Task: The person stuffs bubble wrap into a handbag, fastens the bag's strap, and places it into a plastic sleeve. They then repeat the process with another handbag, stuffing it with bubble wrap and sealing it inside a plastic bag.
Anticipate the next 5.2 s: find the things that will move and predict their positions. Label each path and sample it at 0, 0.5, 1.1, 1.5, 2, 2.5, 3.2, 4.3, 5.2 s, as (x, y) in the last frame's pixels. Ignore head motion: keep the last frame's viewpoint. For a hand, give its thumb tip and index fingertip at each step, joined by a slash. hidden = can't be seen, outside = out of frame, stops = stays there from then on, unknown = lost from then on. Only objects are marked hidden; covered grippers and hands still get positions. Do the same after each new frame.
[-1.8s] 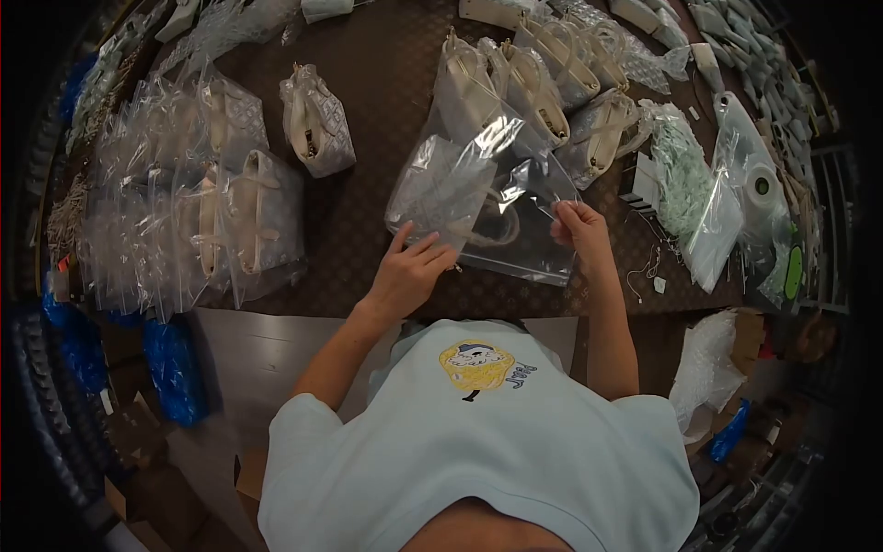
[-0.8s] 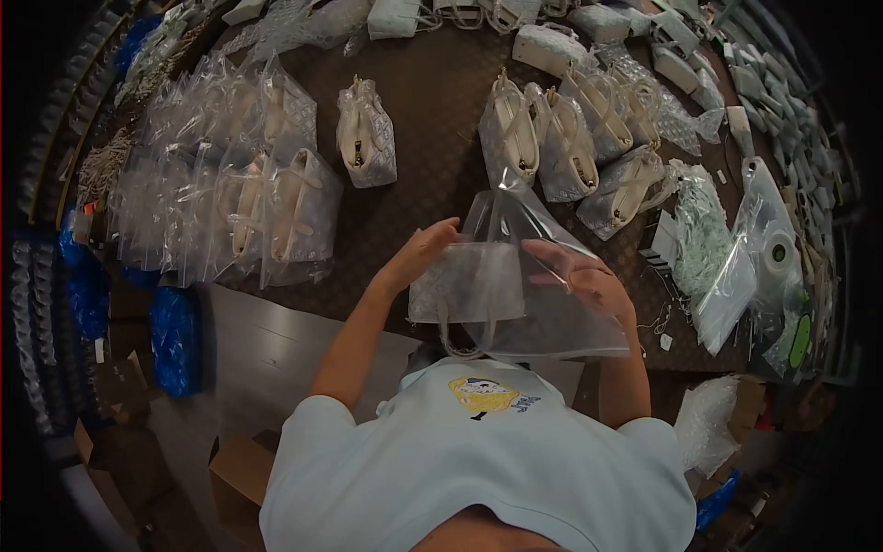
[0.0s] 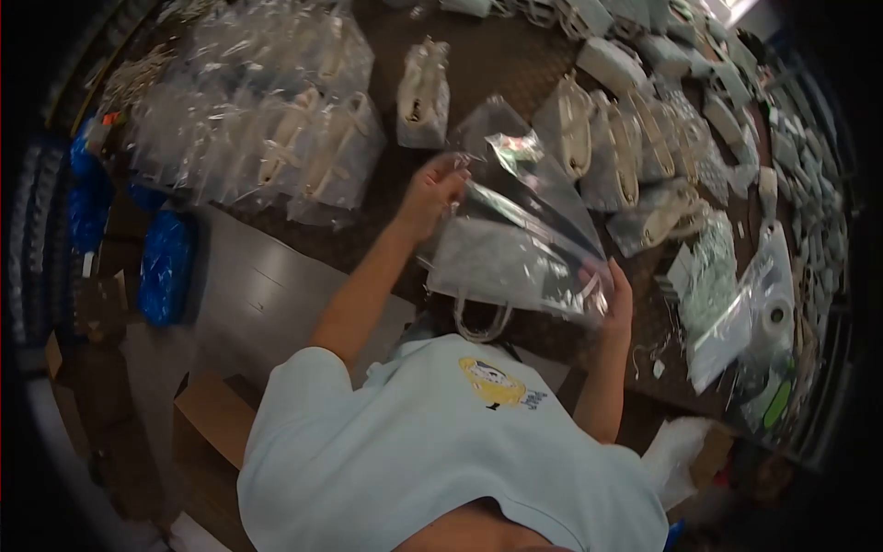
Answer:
white patterned handbag: (483, 264) (483, 264) (483, 264) (483, 264) (483, 264) (483, 264) (483, 264) (483, 264) (492, 286)
clear zip plastic bag: (517, 221) (511, 222) (507, 226) (495, 220) (499, 230) (511, 216) (493, 225) (519, 173) (506, 198)
left hand: (464, 177)/(470, 167) (458, 205)/(448, 191) (517, 229)/(505, 226) (525, 277)/(530, 243) (521, 262)/(526, 266) (526, 255)/(530, 248) (519, 256)/(518, 252) (413, 157)/(425, 154) (444, 221)/(447, 220)
right hand: (620, 265)/(594, 255) (543, 267)/(536, 268) (539, 271)/(535, 275) (538, 245)/(541, 262) (532, 255)/(534, 270) (537, 248)/(532, 252) (542, 260)/(548, 252) (625, 193)/(622, 191) (561, 253)/(556, 248)

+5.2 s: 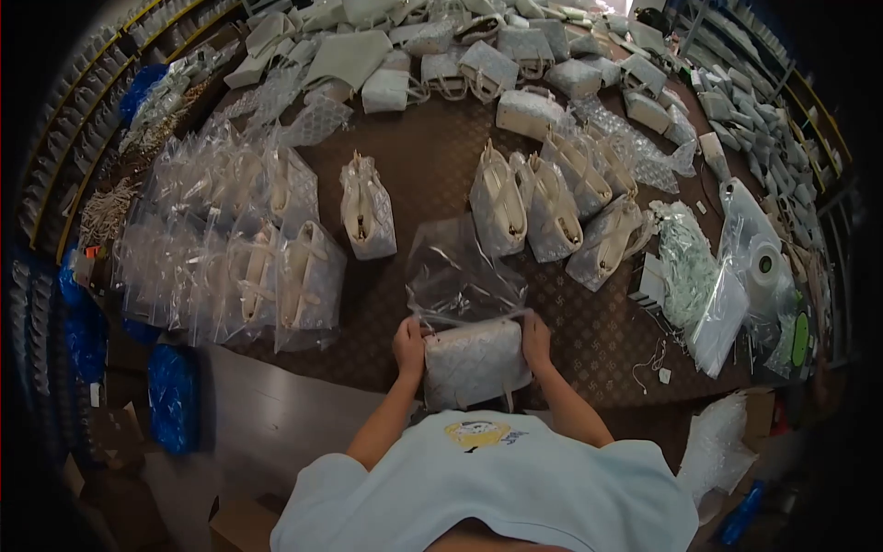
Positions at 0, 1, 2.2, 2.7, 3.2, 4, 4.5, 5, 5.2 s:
white patterned handbag: (475, 363) (485, 366) (471, 338) (464, 339) (462, 330) (464, 331) (484, 335) (460, 336) (463, 331)
clear zip plastic bag: (464, 280) (471, 302) (484, 337) (470, 334) (475, 323) (469, 327) (484, 331) (464, 331) (471, 325)
left hand: (414, 319)/(418, 316) (430, 346)/(431, 336) (395, 330)/(401, 316) (385, 339)/(386, 334) (381, 338)/(386, 331) (553, 317)/(552, 309) (491, 310)/(488, 312) (368, 304)/(365, 303) (327, 304)/(326, 304)
right hand: (529, 312)/(525, 309) (539, 347)/(542, 328) (593, 304)/(594, 294) (570, 323)/(567, 312) (569, 310)/(570, 295) (568, 313)/(571, 312) (567, 316)/(572, 314) (571, 328)/(576, 328) (581, 335)/(585, 324)

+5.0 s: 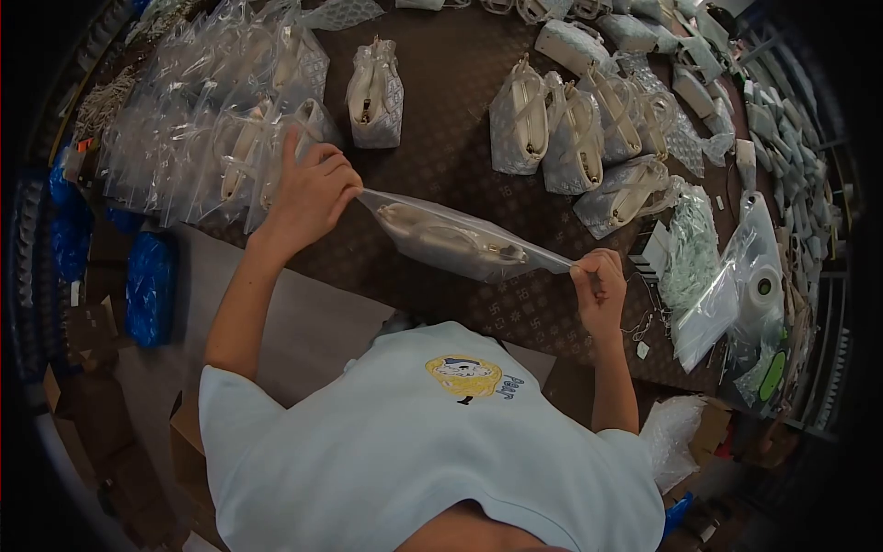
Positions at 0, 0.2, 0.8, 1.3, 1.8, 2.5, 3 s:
white patterned handbag: (453, 243) (454, 241) (484, 187) (403, 56) (379, 79) stops
clear zip plastic bag: (459, 237) (465, 236) (491, 167) (397, 48) (373, 67) stops
white patterned handbag: (375, 97) (375, 97) (372, 89) (385, 189) (381, 198) (468, 195) (468, 195)
clear zip plastic bag: hidden hidden hidden hidden hidden (729, 323) (646, 301)
left hand: (356, 188)/(353, 186) (310, 183)/(309, 183) (381, 124)/(372, 99) (347, 237)/(353, 225) (342, 208)/(348, 196) (510, 255)/(513, 227) (637, 292)/(645, 267)
right hand: (574, 267)/(580, 269) (579, 279)/(586, 269) (522, 218)/(530, 206) (421, 72)/(440, 63) (452, 142)/(459, 125) (701, 337)/(701, 343) (679, 264)/(680, 283)

